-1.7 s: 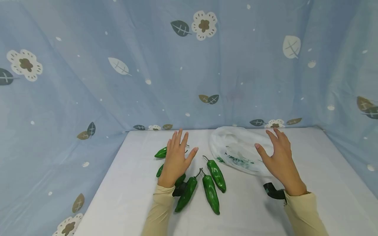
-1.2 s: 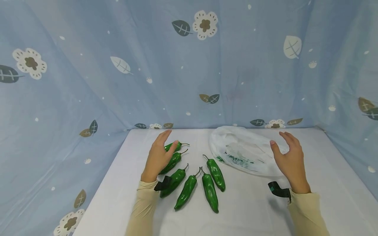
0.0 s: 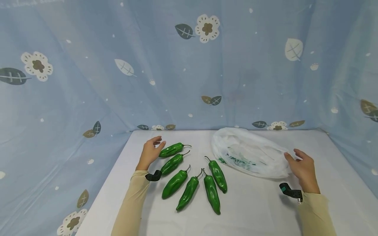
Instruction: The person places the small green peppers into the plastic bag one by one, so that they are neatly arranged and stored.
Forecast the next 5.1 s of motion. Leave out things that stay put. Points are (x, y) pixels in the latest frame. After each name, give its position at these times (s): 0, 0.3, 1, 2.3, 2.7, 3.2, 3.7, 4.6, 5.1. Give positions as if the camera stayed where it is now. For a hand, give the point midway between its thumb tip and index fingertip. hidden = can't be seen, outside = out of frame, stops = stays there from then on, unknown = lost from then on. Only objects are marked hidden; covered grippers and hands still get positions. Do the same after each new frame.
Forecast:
small green pepper: (172, 150) (172, 150) (173, 150) (171, 149) (172, 147) (174, 147) (178, 146) (190, 146) (196, 146)
left hand: (161, 140) (163, 144) (166, 151) (165, 152) (167, 151) (169, 149) (174, 148) (187, 149) (193, 148)
right hand: (295, 151) (294, 153) (292, 156) stops

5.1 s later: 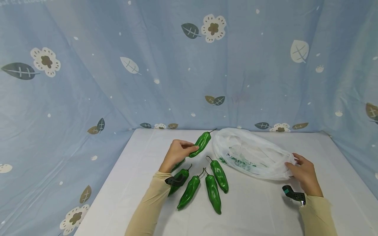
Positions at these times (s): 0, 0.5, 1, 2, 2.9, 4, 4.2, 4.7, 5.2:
small green pepper: (201, 144) (208, 143) (219, 141) (235, 143) (246, 145) (257, 151) (258, 152) (260, 155) (263, 158)
left hand: (196, 147) (203, 146) (214, 145) (231, 148) (242, 150) (253, 156) (255, 157) (258, 160) (260, 163)

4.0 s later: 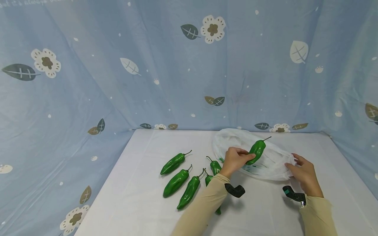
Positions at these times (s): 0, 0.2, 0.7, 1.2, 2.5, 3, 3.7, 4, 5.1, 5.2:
small green pepper: (256, 151) (258, 153) (260, 155) (262, 158) (266, 164) stops
left hand: (253, 156) (255, 157) (258, 160) (260, 163) (264, 168) (265, 170) (263, 173) (261, 171) (246, 151) (243, 149)

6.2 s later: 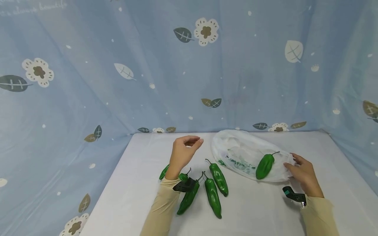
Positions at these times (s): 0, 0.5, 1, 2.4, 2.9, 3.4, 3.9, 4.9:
small green pepper: (164, 172) (164, 172) (164, 172) (164, 172) (164, 172) (173, 169) stops
left hand: (201, 141) (181, 142) (169, 146) (163, 159) (163, 165) (164, 169) (165, 172) (164, 173)

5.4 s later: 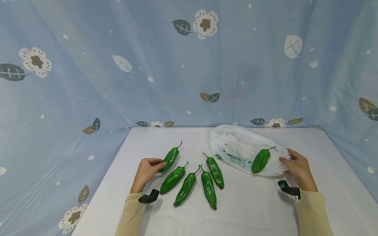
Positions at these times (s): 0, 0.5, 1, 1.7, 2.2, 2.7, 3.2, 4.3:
small green pepper: (169, 159) (173, 157) (177, 155) (184, 154) (189, 152) (196, 148) (204, 144) (221, 140)
left hand: (163, 164) (167, 162) (169, 160) (176, 159) (182, 157) (189, 154) (198, 149) (216, 145)

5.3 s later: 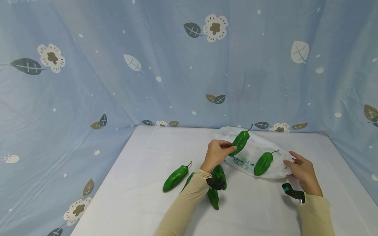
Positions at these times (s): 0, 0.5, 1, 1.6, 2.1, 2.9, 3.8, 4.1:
small green pepper: (239, 143) (244, 146) (249, 149) (251, 153) (251, 155) stops
left hand: (235, 147) (240, 149) (245, 152) (248, 157) (248, 159) stops

